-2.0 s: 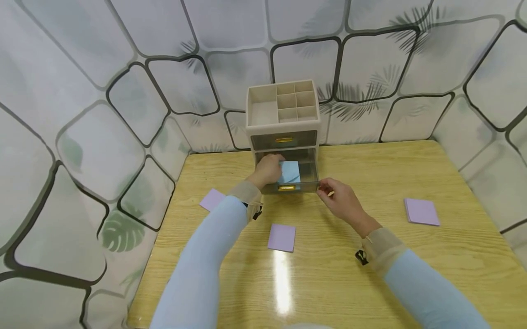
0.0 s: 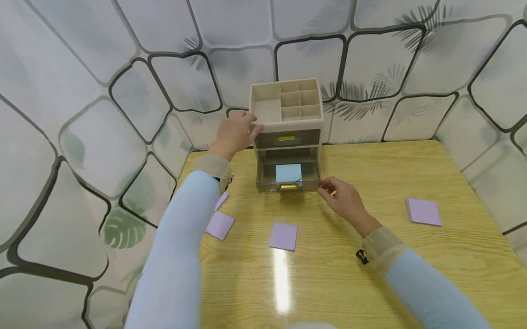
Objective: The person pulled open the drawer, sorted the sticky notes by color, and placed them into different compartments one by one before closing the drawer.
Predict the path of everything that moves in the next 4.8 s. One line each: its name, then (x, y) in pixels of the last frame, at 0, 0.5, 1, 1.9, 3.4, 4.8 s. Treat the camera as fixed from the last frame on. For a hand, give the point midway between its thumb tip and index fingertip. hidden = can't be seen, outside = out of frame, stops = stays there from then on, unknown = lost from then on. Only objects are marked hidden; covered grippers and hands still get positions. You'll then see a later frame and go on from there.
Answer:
translucent gray drawer with gold handle: (288, 181) (288, 180) (289, 179) (288, 170) (288, 156) (288, 154)
right hand: (319, 187) (318, 188) (319, 186) (318, 176) (316, 158) (314, 162)

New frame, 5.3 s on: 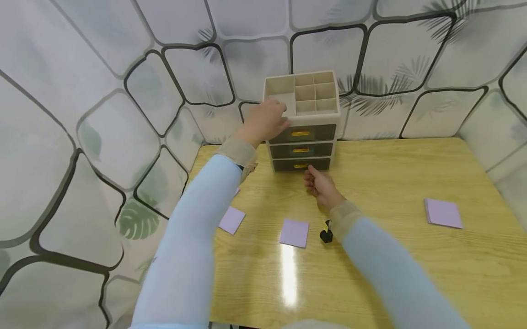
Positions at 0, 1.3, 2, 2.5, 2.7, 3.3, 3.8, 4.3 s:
translucent gray drawer with gold handle: (301, 164) (300, 164) (300, 165) (300, 165) (300, 166) (300, 168) (300, 171) (301, 176)
right hand: (307, 169) (303, 166) (303, 167) (303, 167) (303, 168) (303, 172) (303, 176) (305, 183)

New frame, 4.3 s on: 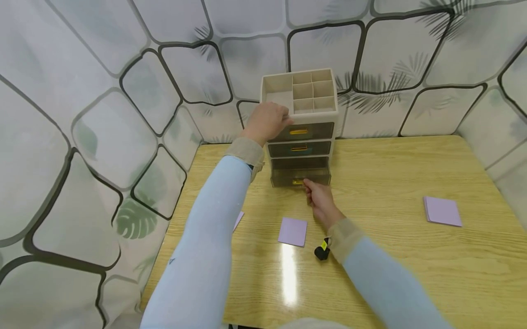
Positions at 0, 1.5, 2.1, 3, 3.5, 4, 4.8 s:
left hand: (288, 124) (287, 124) (286, 117) (269, 181) (277, 191) stops
right hand: (303, 181) (304, 195) (328, 200) (404, 189) (449, 189) unknown

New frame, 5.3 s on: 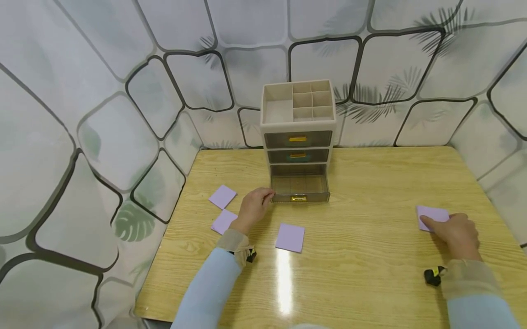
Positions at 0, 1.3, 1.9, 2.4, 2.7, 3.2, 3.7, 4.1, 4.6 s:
purple sticky note pad: (432, 217) (411, 196) (372, 178) (340, 168) (323, 167) (309, 172) (303, 178) (300, 185) (297, 185)
right hand: (437, 218) (426, 190) (384, 168) (345, 154) (326, 155) (310, 159) (299, 167) (294, 177) (291, 177)

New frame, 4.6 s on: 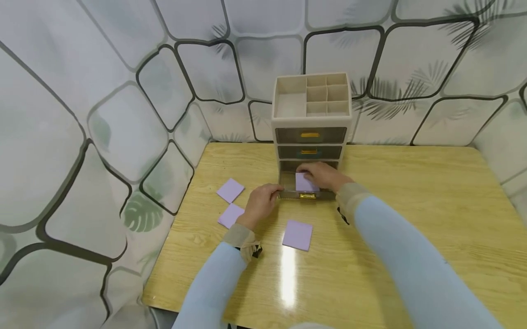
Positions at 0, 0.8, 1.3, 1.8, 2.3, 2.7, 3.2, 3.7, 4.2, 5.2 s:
right hand: (300, 174) (304, 182) (304, 180) (326, 174) (330, 194) (315, 215) (304, 230) (296, 233) (295, 234) (297, 228)

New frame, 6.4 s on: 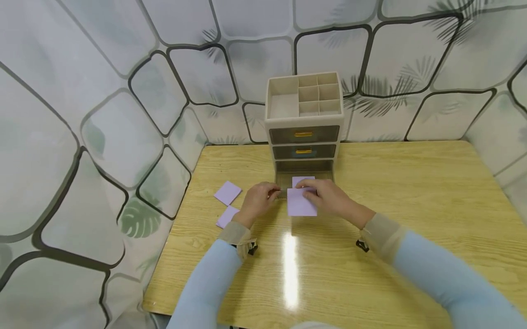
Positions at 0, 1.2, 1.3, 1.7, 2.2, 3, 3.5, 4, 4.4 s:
purple sticky note pad: (301, 202) (302, 175) (302, 176) (301, 178) (301, 180) (301, 183) stops
right hand: (299, 191) (300, 164) (300, 165) (300, 167) (300, 173) (302, 177) (302, 178) (304, 177) (305, 170)

